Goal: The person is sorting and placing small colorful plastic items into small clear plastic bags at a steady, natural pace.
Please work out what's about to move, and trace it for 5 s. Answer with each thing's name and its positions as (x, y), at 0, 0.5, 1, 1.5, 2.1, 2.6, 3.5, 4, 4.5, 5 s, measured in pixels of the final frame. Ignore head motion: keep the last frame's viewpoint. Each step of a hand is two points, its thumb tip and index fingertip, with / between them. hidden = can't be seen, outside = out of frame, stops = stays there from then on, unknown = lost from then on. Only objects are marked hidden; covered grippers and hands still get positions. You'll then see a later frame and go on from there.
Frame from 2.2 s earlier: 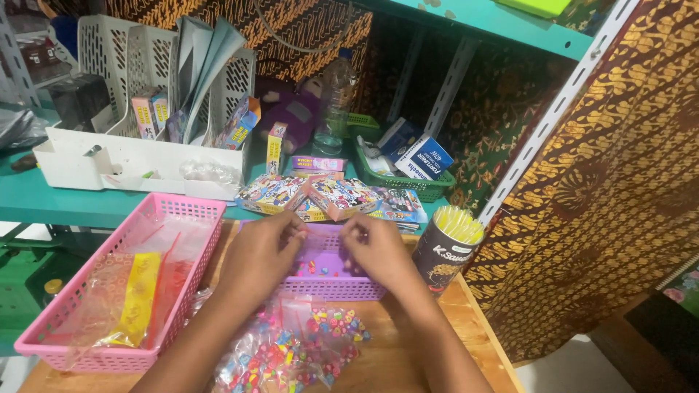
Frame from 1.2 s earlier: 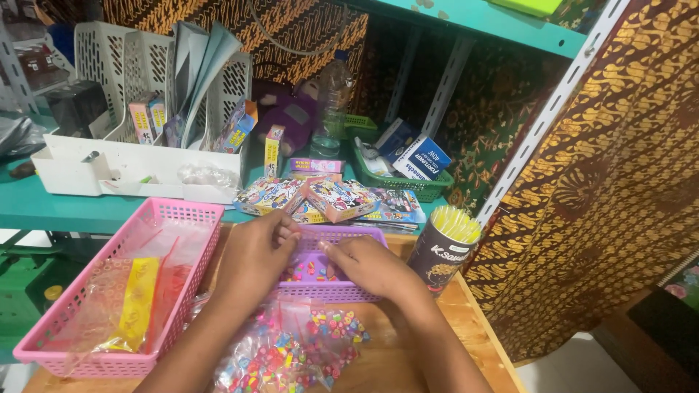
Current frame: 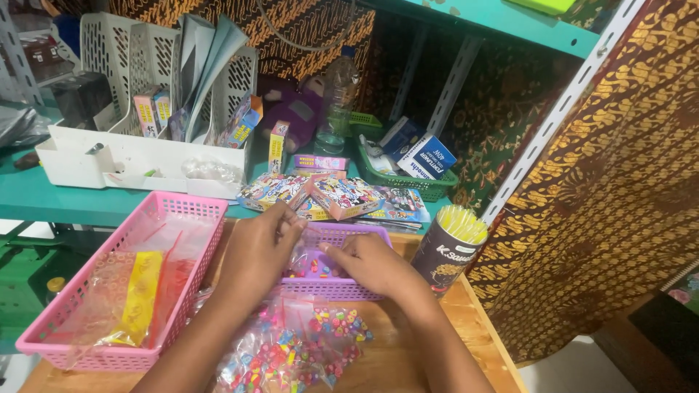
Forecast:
small clear zip bag: (299, 249) (305, 249) (305, 247) (310, 245) (309, 248) (311, 254) (314, 248) (319, 222) stops
left hand: (301, 229)/(298, 229) (300, 235)/(302, 230) (301, 231)/(299, 230) (304, 233)/(298, 232) (302, 236)/(303, 236) (311, 249)/(306, 245) (317, 229)/(320, 224) (314, 250)/(320, 241) (317, 247)/(315, 238) (312, 243)/(314, 236)
right hand: (322, 247)/(335, 280) (329, 258)/(336, 276) (324, 257)/(327, 276) (329, 257)/(334, 274) (339, 235)/(330, 226) (326, 246)/(321, 235) (328, 249)/(323, 224) (336, 233)/(336, 205) (329, 249)/(326, 220) (330, 249)/(324, 230)

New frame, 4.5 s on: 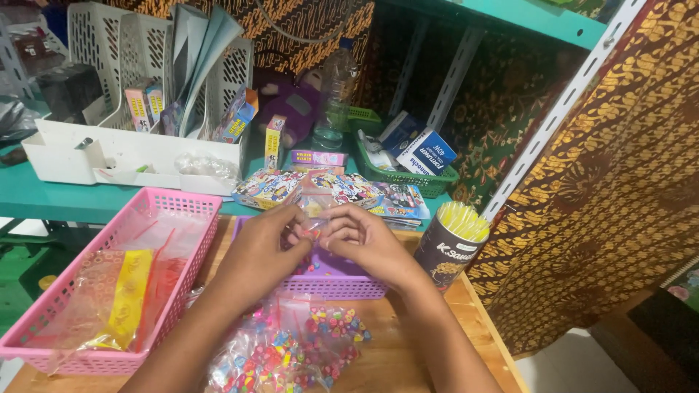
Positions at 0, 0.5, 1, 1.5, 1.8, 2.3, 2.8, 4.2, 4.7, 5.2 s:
small clear zip bag: (311, 216) (314, 217) (307, 227) (302, 235) (302, 237) (298, 245) (306, 253) (308, 243) (313, 221) (309, 224)
left hand: (311, 244)/(309, 234) (306, 240)/(308, 233) (298, 233)/(300, 225) (294, 226)/(300, 220) (297, 229)/(304, 222) (301, 232)/(301, 228) (311, 250)/(309, 244) (314, 229)/(316, 223) (311, 244)/(315, 232) (297, 226)/(302, 214)
right hand: (324, 246)/(320, 216) (325, 246)/(318, 226) (322, 236)/(315, 264) (318, 233)/(315, 270) (314, 240)/(314, 272) (331, 250)/(321, 243) (330, 231)/(330, 215) (323, 237)/(315, 221) (326, 232)/(323, 218) (331, 249)/(320, 241)

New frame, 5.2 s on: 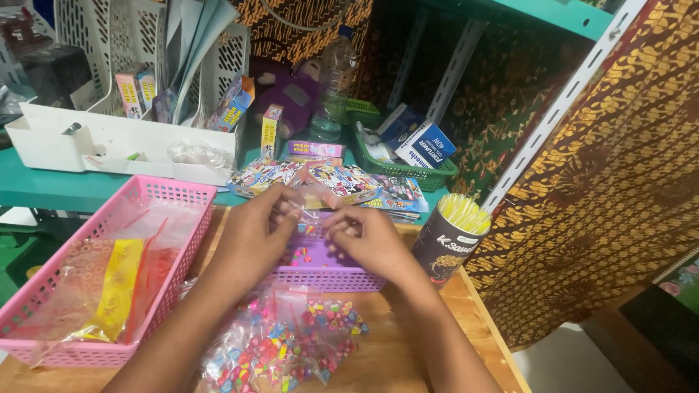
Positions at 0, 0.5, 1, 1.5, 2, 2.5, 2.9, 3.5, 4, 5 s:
small clear zip bag: (309, 216) (305, 228) (301, 234) (295, 242) (302, 240) (303, 246) (305, 242) (304, 241) (300, 225) (298, 234)
left hand: (297, 218)/(302, 206) (300, 216)/(305, 213) (301, 221)/(306, 219) (305, 228)/(307, 220) (310, 235)/(311, 225) (316, 235)/(316, 225) (311, 228)/(315, 221) (314, 227)/(320, 222) (288, 206)/(294, 203) (296, 222)/(310, 215)
right hand: (332, 242)/(320, 234) (319, 234)/(322, 268) (331, 243)/(325, 232) (331, 216)/(331, 202) (321, 223)/(319, 209) (325, 228)/(317, 223) (322, 237)/(315, 224) (323, 242)/(309, 232) (328, 238)/(319, 236) (314, 238)/(315, 270)

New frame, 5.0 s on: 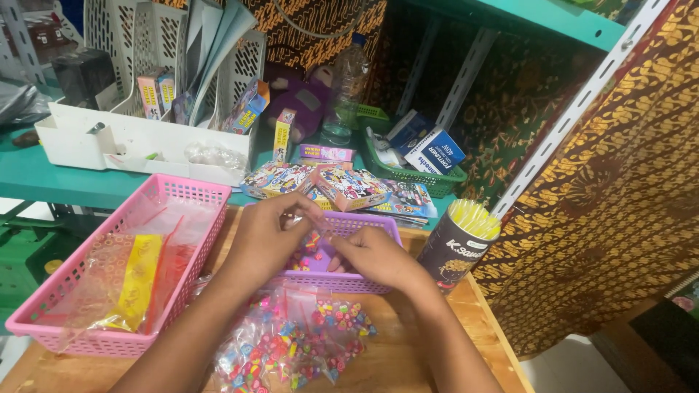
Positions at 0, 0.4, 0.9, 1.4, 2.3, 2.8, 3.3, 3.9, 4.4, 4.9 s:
small clear zip bag: (310, 234) (308, 232) (308, 234) (310, 237) (311, 231) (317, 237) (318, 238) (315, 237) (310, 223) (300, 219)
small pink bead: hidden hidden hidden hidden (343, 219) (340, 203) (329, 221) hidden hidden hidden
left hand: (309, 222)/(322, 216) (312, 219)/(321, 211) (309, 222)/(315, 219) (310, 226)/(312, 225) (312, 212)/(311, 211) (321, 224)/(326, 216) (327, 226)/(328, 218) (331, 221)/(330, 214) (310, 203)/(315, 203) (289, 205)/(310, 196)
right hand: (325, 238)/(325, 270) (330, 244)/(331, 267) (333, 251)/(334, 268) (334, 249)/(337, 268) (349, 223)/(347, 210) (345, 208)/(348, 189) (337, 219)/(330, 206) (332, 232)/(323, 218) (345, 219)/(338, 218) (309, 250)/(312, 270)

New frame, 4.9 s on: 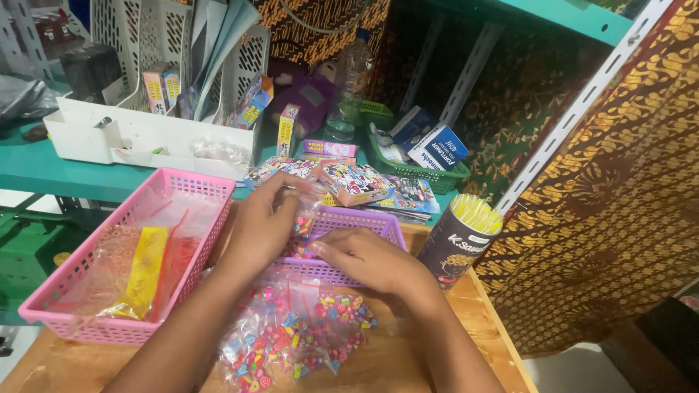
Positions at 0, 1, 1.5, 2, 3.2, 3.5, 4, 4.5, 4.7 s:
small clear zip bag: (305, 214) (309, 218) (309, 218) (309, 218) (323, 228) (323, 227) (329, 221) (329, 228) (333, 223)
left hand: (294, 199)/(314, 191) (312, 198)/(319, 197) (309, 196)/(316, 195) (307, 194)/(313, 194) (329, 216)/(333, 207) (331, 217)/(336, 206) (330, 215)/(334, 207) (330, 214)/(333, 206) (325, 211)/(331, 203)
right hand: (313, 244)/(316, 264) (328, 238)/(344, 269) (329, 239)/(341, 268) (340, 231)/(336, 251) (342, 221)/(340, 203) (339, 226)/(339, 196) (347, 215)/(338, 189) (352, 222)/(331, 191) (354, 217)/(331, 183)

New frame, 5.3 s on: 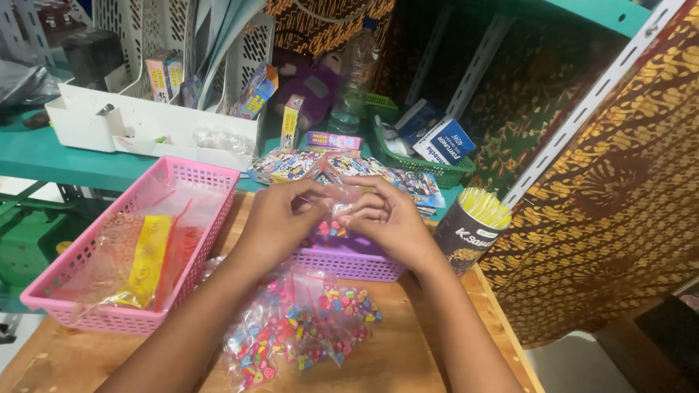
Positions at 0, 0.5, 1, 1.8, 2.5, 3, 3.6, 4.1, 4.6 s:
small clear zip bag: (334, 214) (319, 202) (322, 204) (312, 214) (320, 212) (323, 209) (325, 207) (325, 209) (327, 218)
pinch of pink and blue beads: hidden hidden hidden hidden (355, 217) (351, 217) (339, 219) (357, 200) (352, 191)
left hand: (330, 212)/(337, 198) (314, 192)/(317, 185) (316, 192)/(321, 187) (308, 203)/(312, 202) (312, 200)/(316, 201) (316, 197)/(319, 194) (319, 193)/(324, 186) (323, 205)/(326, 188) (330, 206)/(339, 199)
right hand: (342, 226)/(343, 175) (332, 231)/(329, 252) (329, 229)/(332, 263) (338, 212)/(339, 255) (361, 217)/(360, 206) (356, 212)/(357, 206) (340, 223)/(331, 214) (363, 203)/(347, 188) (353, 195)/(351, 178)

